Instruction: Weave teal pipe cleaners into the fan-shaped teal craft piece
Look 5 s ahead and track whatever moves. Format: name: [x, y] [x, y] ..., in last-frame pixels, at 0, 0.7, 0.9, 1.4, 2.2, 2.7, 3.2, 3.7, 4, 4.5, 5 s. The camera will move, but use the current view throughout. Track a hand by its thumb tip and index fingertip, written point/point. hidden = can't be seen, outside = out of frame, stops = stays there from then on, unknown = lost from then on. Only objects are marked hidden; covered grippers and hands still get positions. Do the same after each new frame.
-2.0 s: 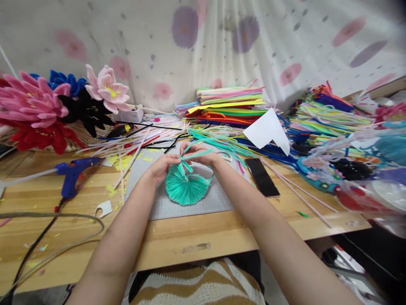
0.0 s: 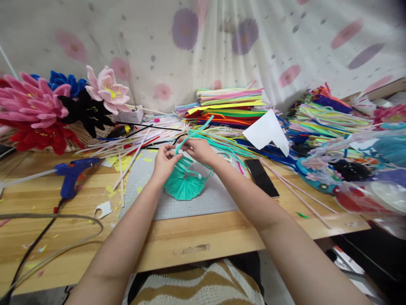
left hand: [184, 155]/[177, 148] [182, 155]/[181, 154] [180, 154]/[178, 154] [173, 149]/[169, 152] [172, 151]/[168, 146] [176, 150]/[171, 147] [177, 151]/[172, 147] [180, 155]/[177, 150] [182, 160]/[179, 154] [175, 150]/[173, 148] [175, 149]/[172, 146]
right hand: [181, 148]/[177, 149] [186, 156]/[182, 156] [186, 157]/[182, 159] [186, 157]/[182, 157] [190, 158]/[186, 160] [192, 144]/[194, 140] [184, 150]/[185, 152] [186, 165]/[187, 165] [189, 169]/[187, 170] [183, 160]/[181, 158] [185, 159]/[185, 158]

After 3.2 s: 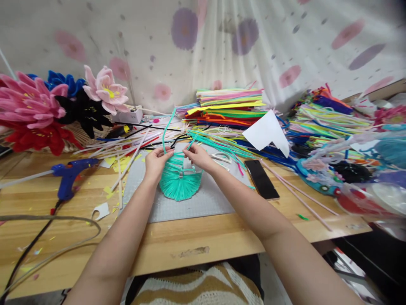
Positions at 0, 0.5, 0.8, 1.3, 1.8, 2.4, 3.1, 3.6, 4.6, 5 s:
long teal pipe cleaner: [209, 169] [206, 169] [206, 168] [206, 169] [213, 173] stops
left hand: [176, 152]/[171, 148] [179, 156]/[176, 151] [181, 161]/[178, 155] [174, 151]/[172, 149] [174, 150]/[171, 147] [174, 151]/[172, 147] [178, 151]/[175, 147] [176, 151]/[173, 153] [175, 152]/[174, 150] [177, 151]/[174, 150]
right hand: [183, 151]/[185, 153] [185, 166]/[186, 166] [188, 170]/[186, 171] [183, 161]/[180, 159] [184, 160]/[184, 159] [184, 158]/[184, 160] [175, 157]/[176, 157] [174, 154]/[174, 157] [178, 152]/[176, 153] [177, 153]/[175, 155]

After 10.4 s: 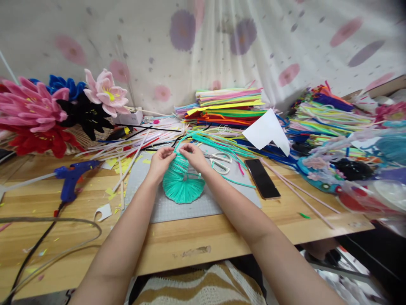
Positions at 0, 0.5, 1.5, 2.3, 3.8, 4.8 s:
white-handled scissors: [216, 160] [216, 160] [213, 157] [200, 152] [187, 160] [216, 156]
right hand: [179, 150]/[181, 150] [180, 154]/[177, 154] [220, 163]/[219, 157] [203, 157]/[201, 150] [191, 165]/[191, 157] [214, 157]/[218, 155]

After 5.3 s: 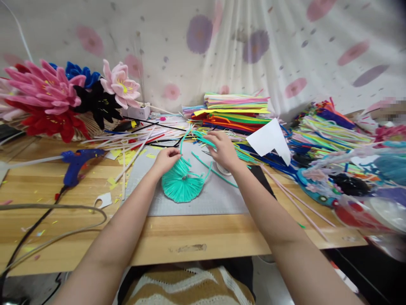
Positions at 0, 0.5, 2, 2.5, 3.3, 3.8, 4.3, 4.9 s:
fan-shaped teal craft piece: [183, 183] [183, 185] [183, 181] [188, 180] [191, 182] [188, 183] [186, 183] [181, 184]
left hand: [182, 157]/[181, 157] [178, 154]/[177, 155] [168, 168]/[163, 159] [178, 167]/[171, 161] [184, 172]/[180, 167] [179, 165]/[177, 163] [179, 165]/[176, 162] [173, 161]/[170, 161]
right hand: [209, 148]/[202, 139] [185, 155]/[187, 156] [230, 185]/[234, 188] [224, 181]/[228, 183] [198, 156]/[199, 157] [195, 162]/[195, 165] [200, 161]/[201, 161] [188, 170]/[188, 172]

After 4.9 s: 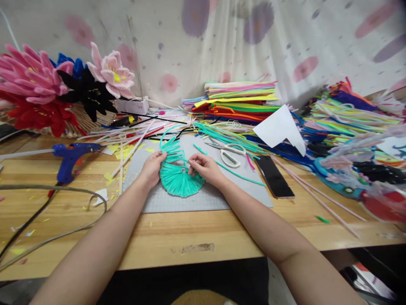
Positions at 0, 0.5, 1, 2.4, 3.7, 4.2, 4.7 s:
left hand: [171, 152]/[169, 154] [173, 152]/[170, 154] [175, 154]/[169, 153] [178, 155]/[168, 153] [181, 158]/[171, 153] [181, 159]/[171, 155] [177, 155]/[174, 154]
right hand: [188, 161]/[189, 165] [185, 166]/[187, 171] [184, 166]/[186, 170] [183, 168]/[183, 172] [184, 165]/[183, 169] [178, 162]/[180, 168] [178, 164]/[181, 169]

